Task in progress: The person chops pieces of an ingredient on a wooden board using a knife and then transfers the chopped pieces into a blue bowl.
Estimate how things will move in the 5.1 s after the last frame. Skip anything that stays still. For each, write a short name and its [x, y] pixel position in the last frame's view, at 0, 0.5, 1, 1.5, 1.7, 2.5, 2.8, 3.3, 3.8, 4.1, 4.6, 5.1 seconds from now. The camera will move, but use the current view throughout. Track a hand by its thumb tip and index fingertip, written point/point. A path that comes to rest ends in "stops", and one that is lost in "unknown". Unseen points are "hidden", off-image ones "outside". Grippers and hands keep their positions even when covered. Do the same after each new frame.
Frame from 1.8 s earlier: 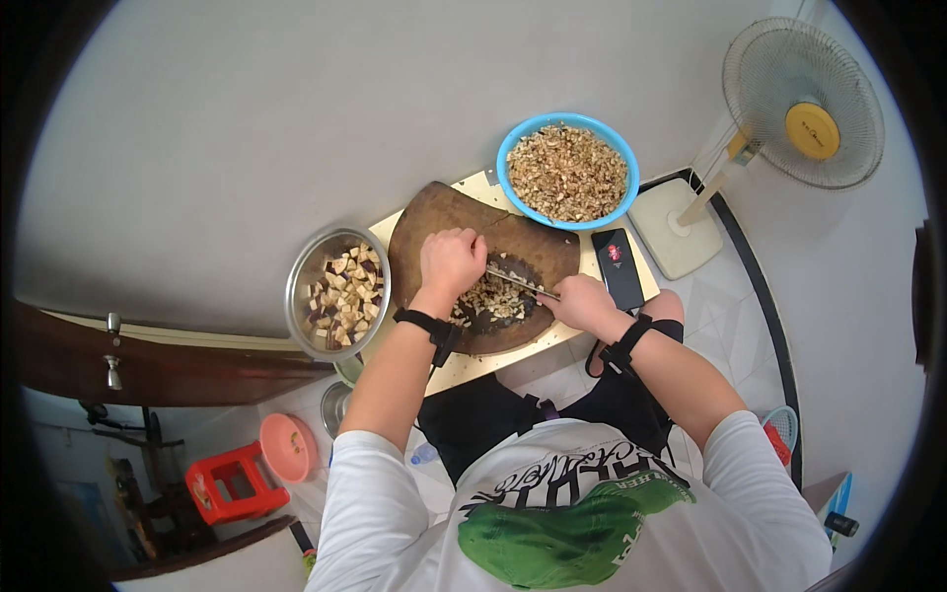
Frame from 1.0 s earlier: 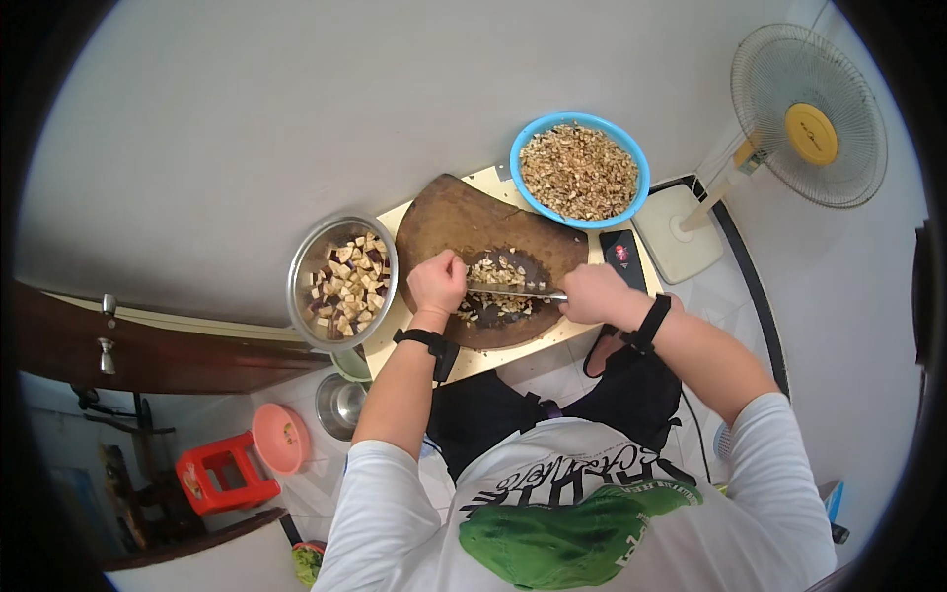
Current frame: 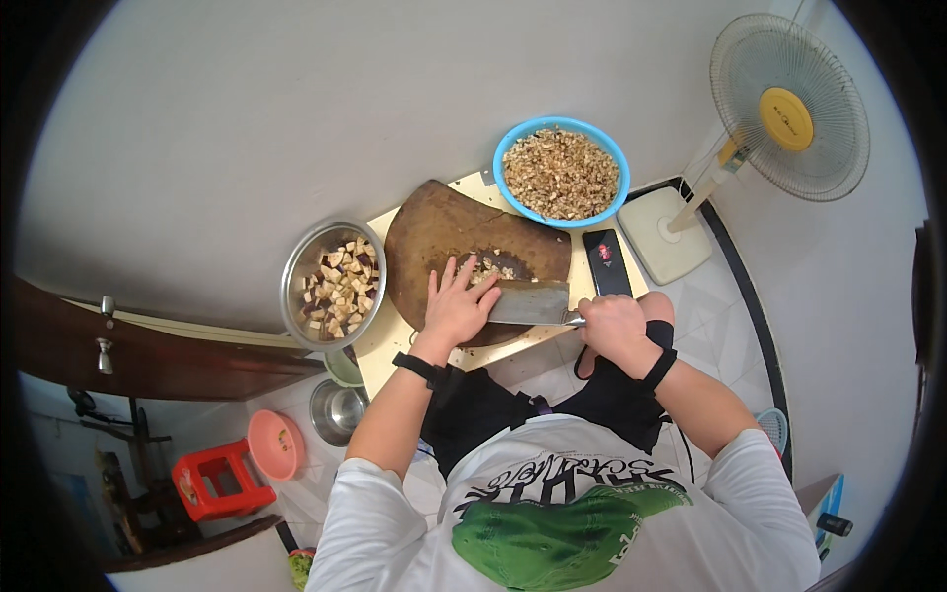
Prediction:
steel cleaver: [527, 303] [532, 303] [511, 249] [494, 237] [495, 232] [520, 267] [507, 250] [488, 256] [501, 268] [498, 283] [487, 284] [496, 297]
pile of chopped eggplant bits: [490, 272] [482, 280] [482, 280] [462, 285] [482, 287] [472, 295] stops
left hand: [497, 292]/[493, 277] [453, 267]/[455, 265] [460, 250]/[459, 224] [490, 290]/[492, 264] [484, 287]/[481, 258] [487, 307]/[484, 306] [460, 285]/[454, 289] [429, 243]/[422, 233] [459, 233]/[447, 243] [450, 246]/[444, 265] [433, 257]/[436, 272] [449, 258]/[446, 272]
right hand: [587, 324]/[593, 319] [609, 329]/[620, 323] [546, 311]/[569, 321] [521, 294]/[540, 306] [524, 290]/[541, 301] [546, 329]/[559, 342] [544, 298]/[558, 304] [548, 281]/[559, 277] [558, 290]/[569, 284] [552, 296]/[561, 290] [544, 293]/[555, 281] [550, 315]/[562, 312]

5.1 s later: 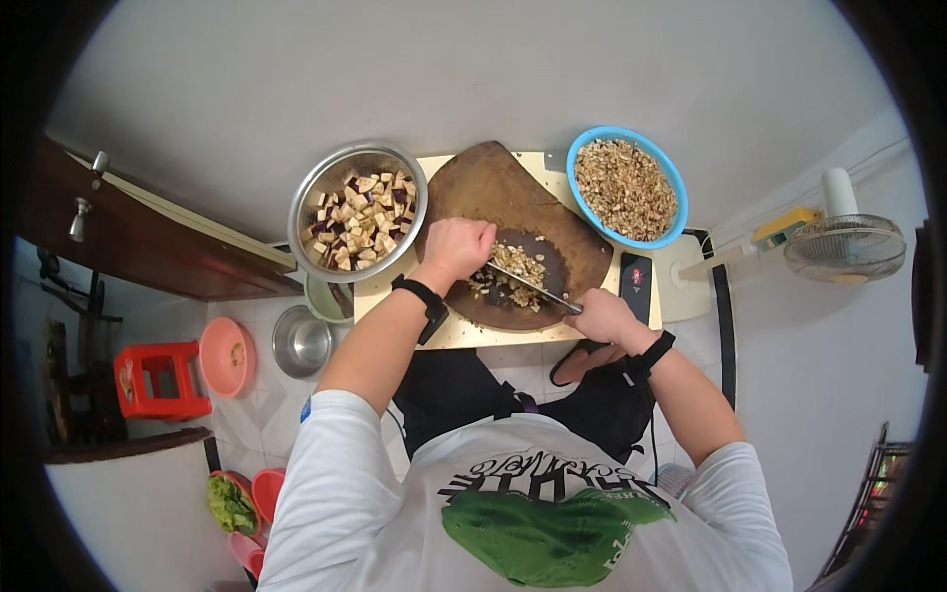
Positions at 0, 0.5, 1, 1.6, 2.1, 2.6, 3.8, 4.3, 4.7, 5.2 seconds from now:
steel cleaver: [524, 283] [534, 282] [512, 278] [535, 272] [533, 267] [524, 266] [538, 264] [530, 252] [539, 263] [525, 277]
left hand: [492, 227]/[482, 240] [513, 226]/[495, 239] [469, 230]/[464, 243] [505, 218]/[491, 230] [508, 212]/[492, 225] [491, 208]/[483, 220] [520, 203]/[502, 214] [502, 191]/[494, 204] [532, 200]/[514, 208] [495, 220]/[481, 228]
right hand: [570, 319]/[580, 319] [576, 318]/[582, 319] [570, 313]/[579, 307] [577, 306]/[584, 306] [573, 307]/[581, 307] [568, 306]/[580, 302] [573, 306]/[581, 308] [565, 300]/[583, 304] [568, 310]/[575, 316] [572, 313]/[578, 315]

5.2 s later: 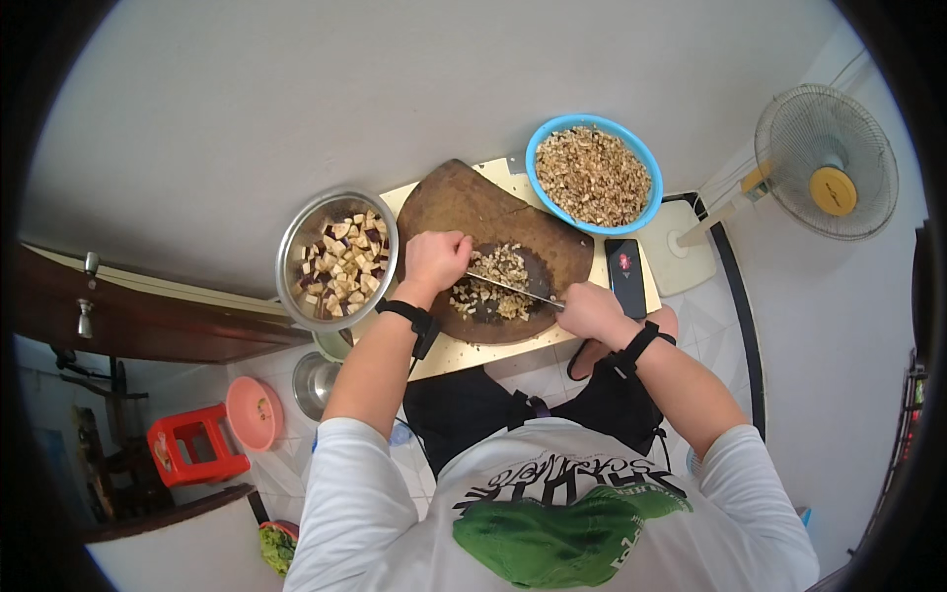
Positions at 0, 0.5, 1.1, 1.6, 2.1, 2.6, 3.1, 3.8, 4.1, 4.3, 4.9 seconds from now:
steel cleaver: [511, 287] [493, 290] [515, 304] [494, 295] [509, 299] [514, 283] [499, 272] [515, 292] [512, 300] [498, 296] [523, 293]
left hand: [468, 238]/[458, 248] [452, 234]/[449, 245] [496, 240]/[481, 248] [453, 245]/[447, 253] [464, 264]/[456, 277] [472, 233]/[461, 245] [448, 229]/[444, 240] [466, 256]/[458, 272] [453, 272]/[448, 287] [437, 268]/[435, 284] [482, 244]/[472, 258]
right hand: [564, 313]/[571, 313] [543, 328]/[555, 323] [553, 342]/[556, 347] [547, 331]/[558, 326] [569, 317]/[572, 313] [565, 306]/[568, 304] [566, 290]/[571, 287] [571, 304]/[578, 299] [580, 298]/[583, 293] [574, 293]/[575, 290] [576, 312]/[577, 312]

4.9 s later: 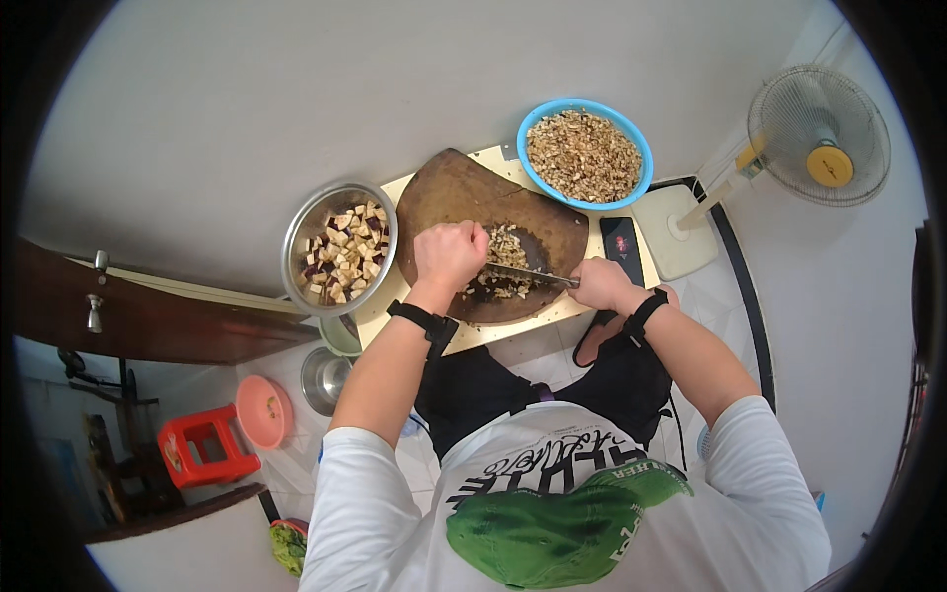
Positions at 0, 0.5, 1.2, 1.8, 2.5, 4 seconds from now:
steel cleaver: [519, 272] [498, 271] [521, 265] [501, 285] [515, 273] [522, 261]
left hand: [477, 225]/[468, 240] [442, 235]/[440, 248] [473, 231]/[465, 248] [440, 275]/[441, 289] [470, 225]/[461, 238] [502, 197]/[494, 207]
right hand: [574, 290]/[575, 291] [569, 283]/[571, 277] [576, 274]/[580, 271] [574, 273]/[575, 269] [572, 295]/[573, 292] [551, 304]/[568, 313]

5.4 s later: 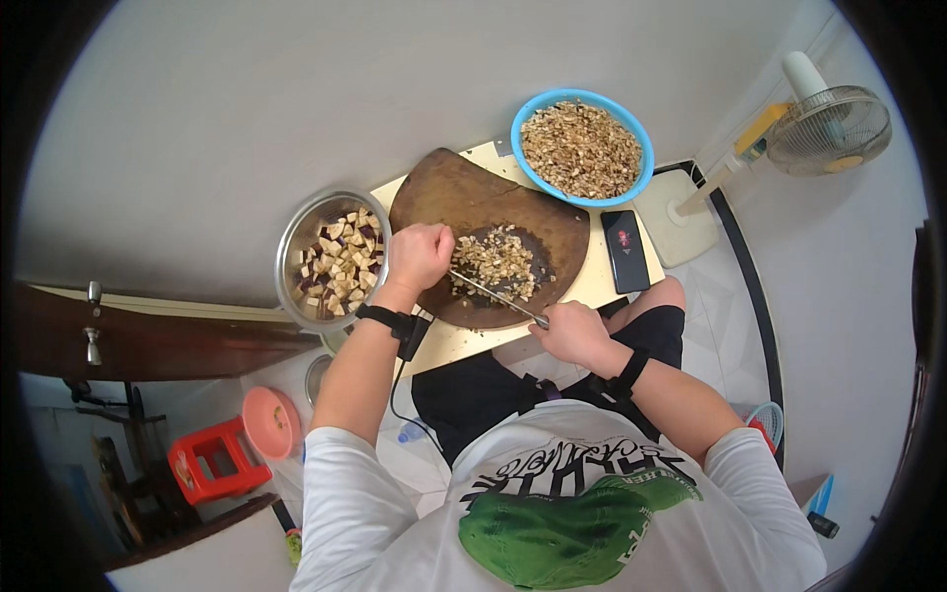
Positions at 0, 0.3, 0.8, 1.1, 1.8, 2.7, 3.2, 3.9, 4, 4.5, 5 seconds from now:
steel cleaver: [490, 293] [488, 298] [507, 286] [518, 289] [510, 284] [514, 278] [515, 285] [544, 292] [544, 291] [550, 284] [558, 226]
pile of chopped eggplant bits: [493, 265] [493, 265] [493, 265] [493, 265] [493, 265] [493, 265] [493, 265] [503, 251] stops
left hand: [447, 229]/[440, 242] [445, 238]/[439, 250] [453, 234]/[453, 246] [464, 243]/[461, 254] [462, 234]/[460, 245] [472, 223]/[467, 234] [466, 246]/[472, 239] [528, 277]/[523, 258] [518, 273]/[513, 256] [480, 241]/[477, 240] [445, 251]/[443, 246]
right hand: [534, 329]/[551, 330] [532, 329]/[549, 329] [559, 318]/[575, 309] [570, 313]/[585, 308] [568, 316]/[577, 316] [561, 309]/[575, 308] [562, 318]/[575, 314] [594, 319]/[600, 315] [601, 321]/[607, 315] [623, 323]/[628, 315] [590, 277]/[600, 288]

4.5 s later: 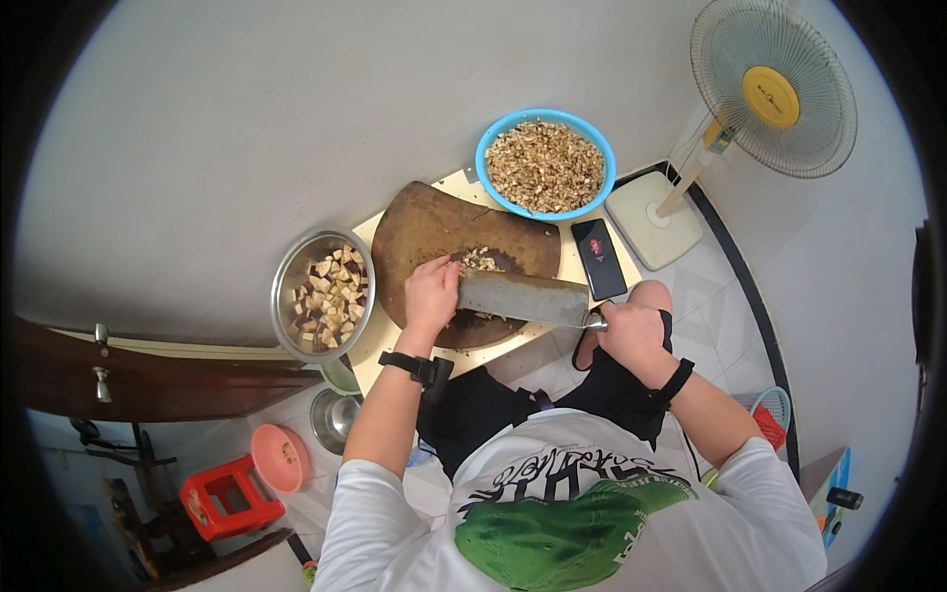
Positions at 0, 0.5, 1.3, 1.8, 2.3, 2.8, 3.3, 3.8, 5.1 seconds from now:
steel cleaver: [527, 299] [530, 243] [527, 267] [497, 276] [466, 273] [531, 185] [571, 131] [564, 131] [588, 128]
pile of chopped eggplant bits: [479, 263] [479, 263] [469, 288] [453, 292] [428, 277] [493, 172] [557, 144] hidden hidden
left hand: [456, 265]/[455, 265] [426, 278]/[425, 274] [448, 274]/[437, 256] [458, 264]/[440, 246] [456, 258]/[436, 244] [521, 166]/[505, 147] [536, 129]/[531, 119] [537, 121]/[532, 104] [561, 145]/[557, 145]
right hand: [602, 328]/[606, 320] [565, 288]/[577, 297] [565, 315]/[580, 329] [519, 328]/[536, 341] [479, 324]/[495, 339] [542, 250]/[553, 264] [594, 187]/[602, 195] [584, 188]/[591, 203] [600, 183]/[605, 195]

